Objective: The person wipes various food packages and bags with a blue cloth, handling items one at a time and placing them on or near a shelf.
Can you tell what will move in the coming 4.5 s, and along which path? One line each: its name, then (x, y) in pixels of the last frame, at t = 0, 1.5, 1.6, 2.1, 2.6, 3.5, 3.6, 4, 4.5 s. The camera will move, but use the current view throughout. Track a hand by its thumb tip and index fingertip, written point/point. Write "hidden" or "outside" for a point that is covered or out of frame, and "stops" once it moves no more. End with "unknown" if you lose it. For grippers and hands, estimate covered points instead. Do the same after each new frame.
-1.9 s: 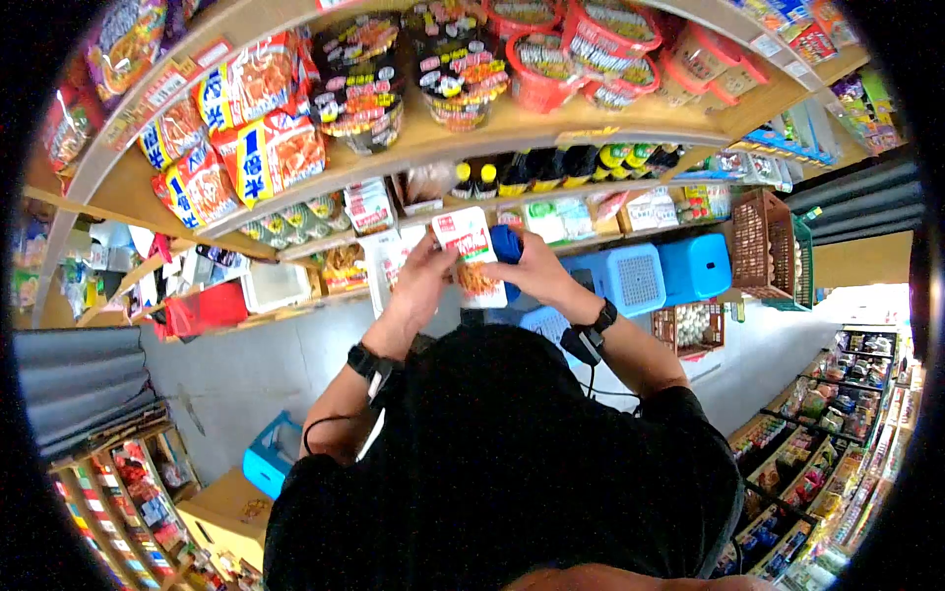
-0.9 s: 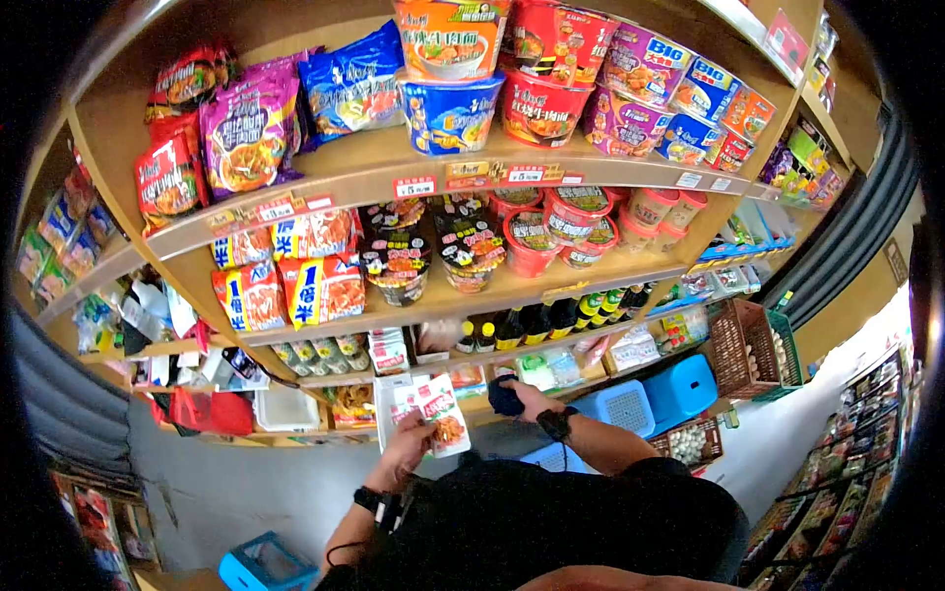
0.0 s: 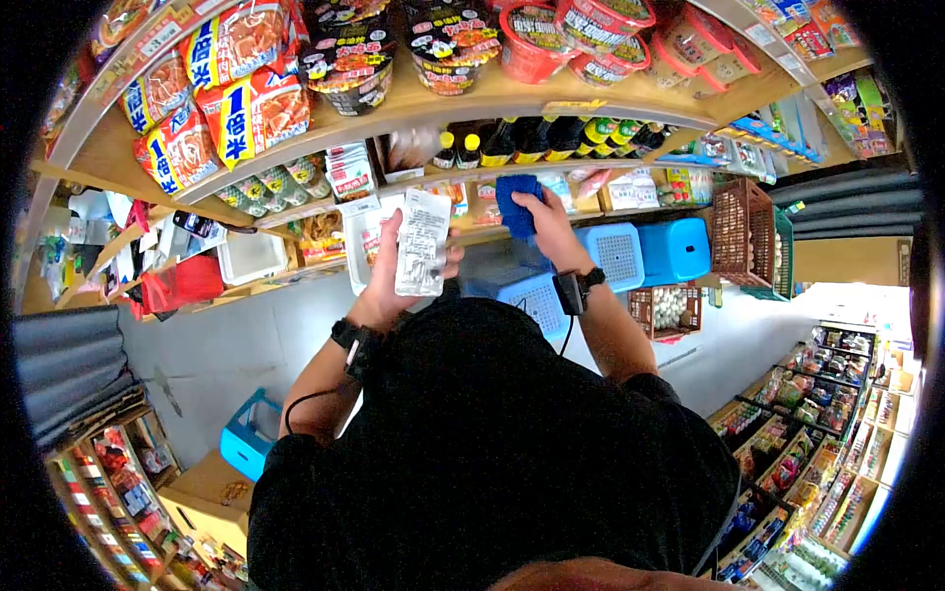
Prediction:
blue cloth: (517, 202) (443, 200) (447, 194) (432, 237) (509, 216) (511, 253) (503, 251) (440, 248) (433, 260)
white and red snack packet: (422, 242) (458, 250) (458, 247) (435, 214) (375, 248) (357, 229) stops
left hand: (393, 205)/(444, 210) (408, 181)/(458, 178) (405, 182)/(457, 179) (380, 183)/(439, 182) (371, 230)/(383, 235) (361, 241)/(361, 242) (352, 227)/(357, 228) (325, 188)/(322, 183) (339, 181)/(331, 180)
right hand: (516, 190)/(510, 184) (453, 222)/(442, 188) (455, 220)/(444, 185) (447, 252)/(427, 228) (501, 224)/(503, 207) (504, 243)/(504, 240) (497, 239)/(497, 234) (440, 236)/(435, 224) (435, 248)/(431, 239)

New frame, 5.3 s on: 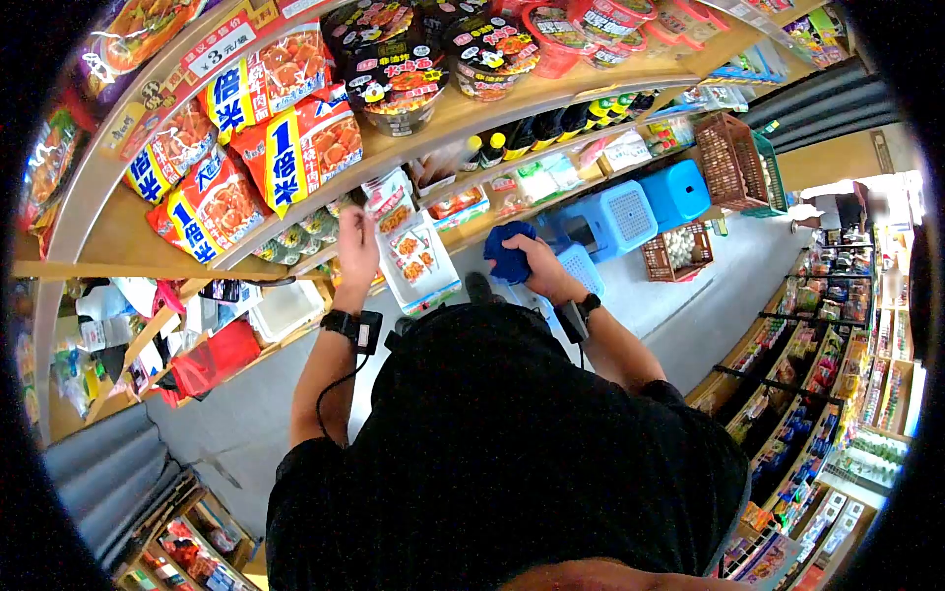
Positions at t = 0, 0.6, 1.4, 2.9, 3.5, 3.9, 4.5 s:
blue cloth: (509, 251) (495, 219) (510, 192) (540, 193) (543, 231) (556, 195) (535, 234)
white and red snack packet: (391, 205) (416, 229) (504, 233) (517, 211) (507, 194) (485, 217) (522, 206)
left hand: (370, 209)/(365, 212) (401, 220)/(406, 205) (472, 209)/(494, 197) (499, 194)/(504, 178) (482, 191)/(485, 178) (459, 185)/(484, 182) (484, 179)/(524, 166)
right hand: (508, 238)/(497, 235) (484, 219)/(485, 198) (515, 214)/(507, 186) (546, 213)/(538, 188) (554, 243)/(546, 229) (556, 207)/(552, 184) (548, 249)/(532, 228)

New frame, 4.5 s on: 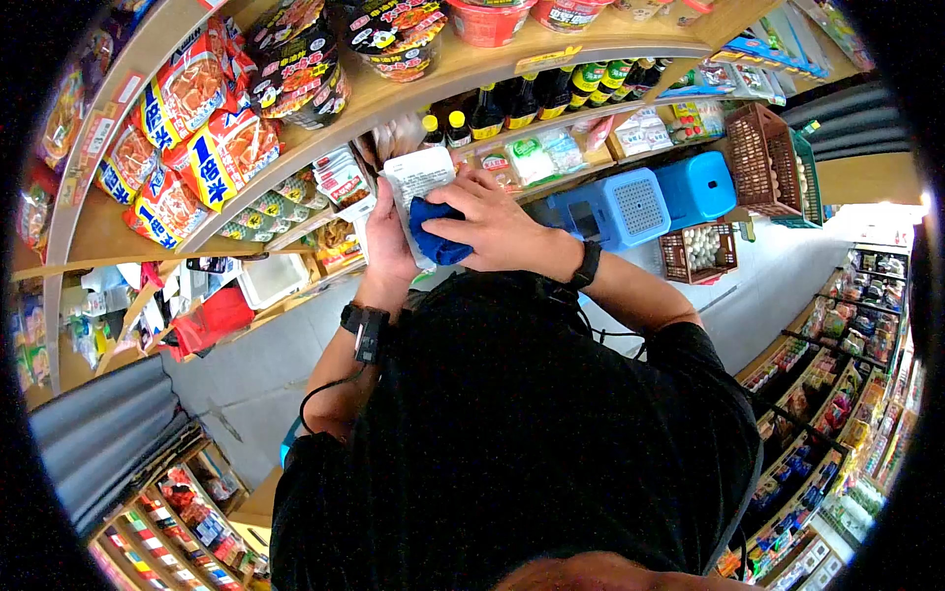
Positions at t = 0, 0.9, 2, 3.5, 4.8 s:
blue cloth: (439, 230) (435, 199) (554, 218) (540, 218) (524, 203)
white and red snack packet: (422, 199) (445, 239) (375, 228) (395, 227) (395, 227)
left hand: (380, 170)/(435, 152) (397, 177)/(450, 171) (374, 222)/(367, 223) (331, 188)/(323, 193) (323, 192)/(321, 192)
right hand: (460, 248)/(429, 225) (445, 222)/(432, 191) (547, 214)/(547, 212) (535, 213)/(535, 211) (520, 196)/(517, 193)

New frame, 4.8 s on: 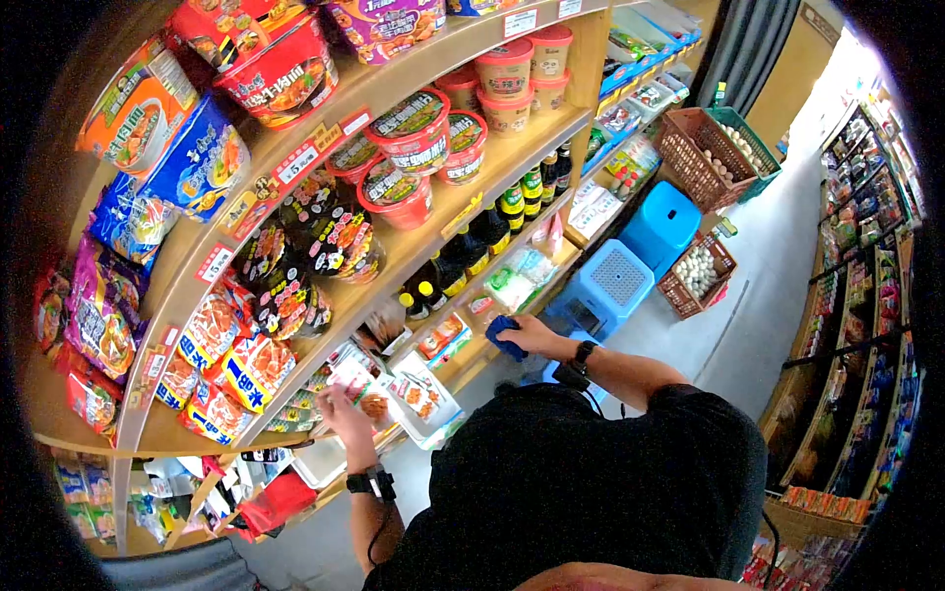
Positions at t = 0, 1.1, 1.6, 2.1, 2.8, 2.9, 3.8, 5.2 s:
blue cloth: (505, 335) (454, 358) (458, 340) (442, 343) (463, 320) (461, 324) (473, 322) (431, 408)
white and red snack packet: (360, 390) (437, 339) (451, 360) (469, 375) (447, 360) (448, 357) (445, 353) (418, 385)
left hand: (340, 383)/(338, 383) (425, 353)/(435, 326) (436, 356)/(440, 333) (457, 367)/(456, 342) (418, 350)/(447, 329) (419, 351)/(445, 329) (428, 346)/(433, 335) (394, 377)/(406, 369)
right hand: (498, 331)/(496, 329) (466, 374)/(450, 354) (469, 352)/(452, 334) (451, 357)/(437, 336) (469, 336)/(457, 312) (466, 343)/(454, 317) (477, 342)/(468, 319) (443, 423)/(424, 407)

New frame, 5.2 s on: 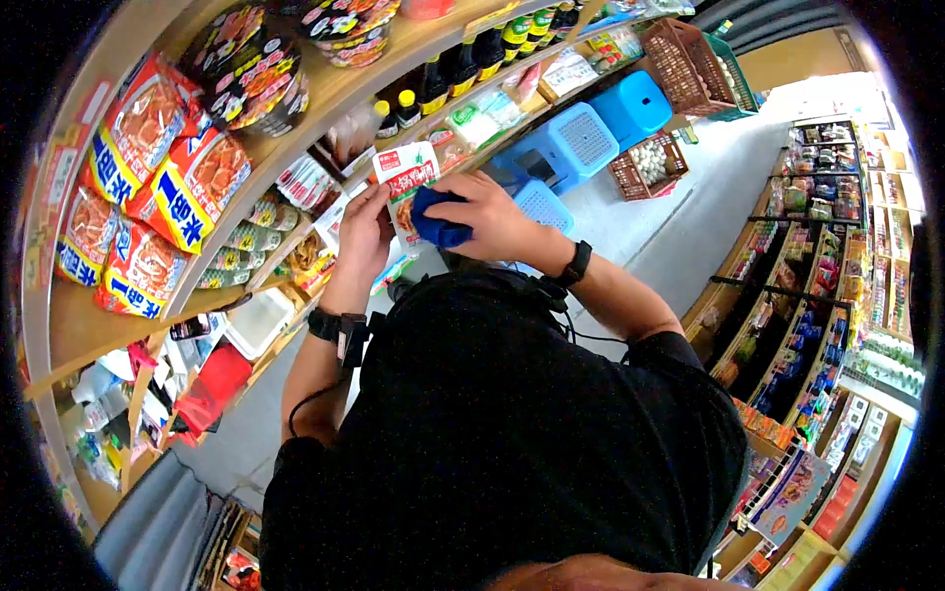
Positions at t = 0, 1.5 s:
blue cloth: (439, 216) (448, 241)
white and red snack packet: (412, 192) (335, 243)
left hand: (384, 181)/(398, 172) (300, 213)/(295, 207)
right hand: (450, 237)/(432, 212) (455, 259)/(446, 233)

